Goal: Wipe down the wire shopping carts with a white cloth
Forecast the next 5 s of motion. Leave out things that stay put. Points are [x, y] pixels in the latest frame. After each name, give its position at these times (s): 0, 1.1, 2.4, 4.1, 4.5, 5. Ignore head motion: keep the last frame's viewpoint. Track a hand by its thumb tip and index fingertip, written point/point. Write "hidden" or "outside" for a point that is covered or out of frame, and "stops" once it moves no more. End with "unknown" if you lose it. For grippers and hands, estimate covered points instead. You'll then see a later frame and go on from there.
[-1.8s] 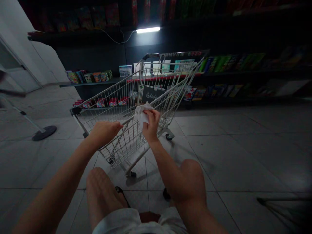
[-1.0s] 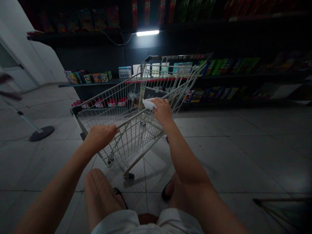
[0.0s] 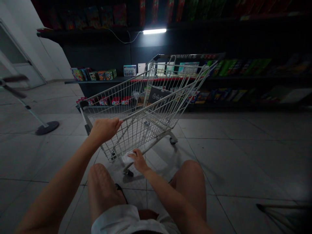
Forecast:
white cloth: [128, 157] [150, 116] [145, 140] [159, 137] [153, 142] [156, 124]
left hand: [122, 121]/[115, 125] [140, 111]/[133, 115] [134, 113]/[125, 117] [148, 110]/[139, 114] [146, 111]/[138, 115] [139, 112]/[132, 117]
right hand: [133, 155]/[127, 153] [150, 125]/[147, 116] [151, 143]/[147, 134] [155, 141]/[160, 135] [156, 144]/[156, 136] [158, 129]/[159, 119]

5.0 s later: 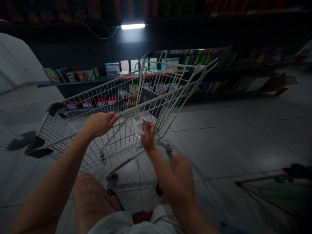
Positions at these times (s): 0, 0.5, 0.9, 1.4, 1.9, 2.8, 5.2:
wire shopping cart: [124, 112] [118, 114] [115, 115] [113, 115] [111, 116] [110, 116] [113, 118]
white cloth: [140, 126] [131, 109] [158, 96] [170, 89] [179, 84] [173, 74] hidden
left hand: [119, 117]/[112, 123] [115, 120]/[109, 124] [115, 120]/[109, 124] [114, 119]/[107, 124] [111, 118]/[103, 124] [97, 117]/[91, 125] [141, 101]/[135, 105]
right hand: [144, 132]/[143, 121] [137, 115]/[129, 105] [164, 101]/[156, 94] [177, 94]/[172, 84] [184, 93]/[180, 79] [174, 88]/[173, 70] unknown

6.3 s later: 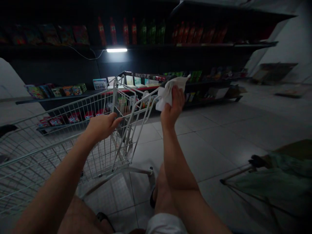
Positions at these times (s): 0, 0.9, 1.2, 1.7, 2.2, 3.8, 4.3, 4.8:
wire shopping cart: [83, 140] [84, 137] [79, 138] [70, 135] [70, 134] hidden [87, 128] [87, 127]
white cloth: [170, 92] [144, 104] [157, 81] [133, 77] [97, 91] [88, 89] [126, 80] [107, 107]
left hand: [121, 118]/[116, 120] [129, 114]/[124, 119] [118, 119]/[114, 125] [83, 127]/[87, 138] [60, 124]/[66, 134] unknown
right hand: [164, 106]/[165, 90] [153, 110]/[144, 101] [168, 81]/[160, 78] [131, 73]/[132, 78] [101, 86]/[96, 93] [96, 96]/[87, 87] [130, 89]/[125, 80] [115, 111]/[104, 109]

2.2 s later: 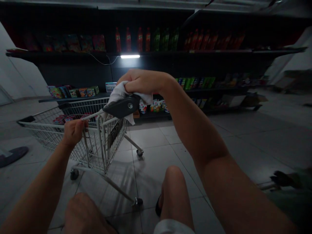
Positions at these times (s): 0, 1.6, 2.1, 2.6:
wire shopping cart: [90, 130] hidden [106, 125] [107, 125]
white cloth: [122, 93] [112, 91] [144, 84] [125, 108]
right hand: [125, 88]/[122, 95] [118, 98]/[111, 89] [148, 93]/[143, 84] [132, 112]/[122, 109]

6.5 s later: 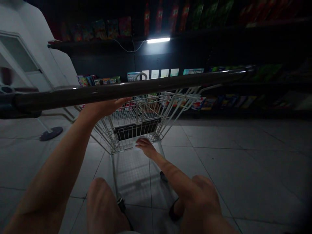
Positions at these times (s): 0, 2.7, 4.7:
wire shopping cart: [133, 120] [132, 117] [111, 126]
white cloth: hidden [158, 137] [160, 81]
left hand: [129, 98]/[129, 93] [126, 98]/[122, 94] [135, 118]/[141, 104]

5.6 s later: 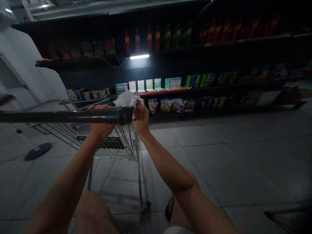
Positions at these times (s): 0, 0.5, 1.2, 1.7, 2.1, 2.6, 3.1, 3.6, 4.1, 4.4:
wire shopping cart: [100, 133] [107, 132] [117, 130] [120, 128] [122, 126] [120, 126] [118, 129] [116, 131] [113, 134] [110, 136]
white cloth: [128, 101] [110, 129] [110, 140] [133, 163] [117, 131] [127, 131] [131, 157] [124, 138] [122, 126] [134, 148]
right hand: [135, 103]/[126, 104] [107, 138]/[100, 135] [111, 148]/[103, 147] [135, 165]/[129, 165] [121, 139]/[113, 135] [127, 141]/[121, 135] [134, 159]/[130, 158] [126, 145]/[121, 143] [125, 137]/[118, 135] [136, 153]/[132, 152]

